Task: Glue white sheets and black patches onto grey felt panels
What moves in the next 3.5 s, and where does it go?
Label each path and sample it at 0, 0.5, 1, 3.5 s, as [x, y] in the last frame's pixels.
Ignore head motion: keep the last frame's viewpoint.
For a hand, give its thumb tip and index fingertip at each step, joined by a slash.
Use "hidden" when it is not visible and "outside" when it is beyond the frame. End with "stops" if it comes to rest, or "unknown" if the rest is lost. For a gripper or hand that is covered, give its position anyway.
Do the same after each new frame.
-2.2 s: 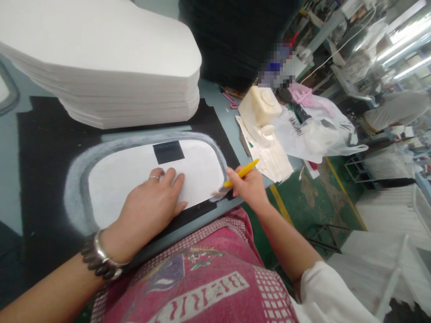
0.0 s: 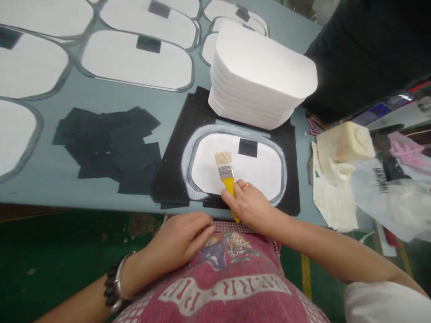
yellow-handled glue brush: [228, 183] [240, 181] [272, 184] [144, 79]
grey felt panel with white sheet and black patch: [237, 167] [237, 165] [233, 167] [78, 130]
left hand: [211, 228]/[209, 235] [191, 180]/[199, 184] [200, 168]/[197, 161] outside/[17, 141]
right hand: [230, 201]/[227, 200] [241, 195]/[233, 194] [264, 196]/[259, 186] [163, 120]/[117, 91]

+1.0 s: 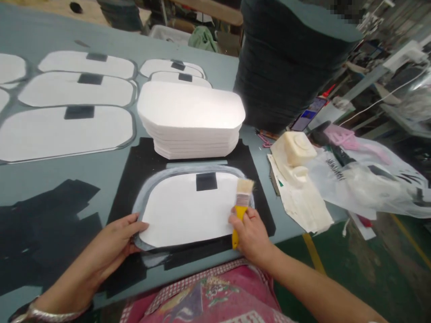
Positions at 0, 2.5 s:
yellow-handled glue brush: [240, 212] [52, 163]
grey felt panel with white sheet and black patch: [194, 209] outside
left hand: [154, 227]/[152, 218] outside
right hand: [236, 228]/[227, 220] [89, 196]/[14, 188]

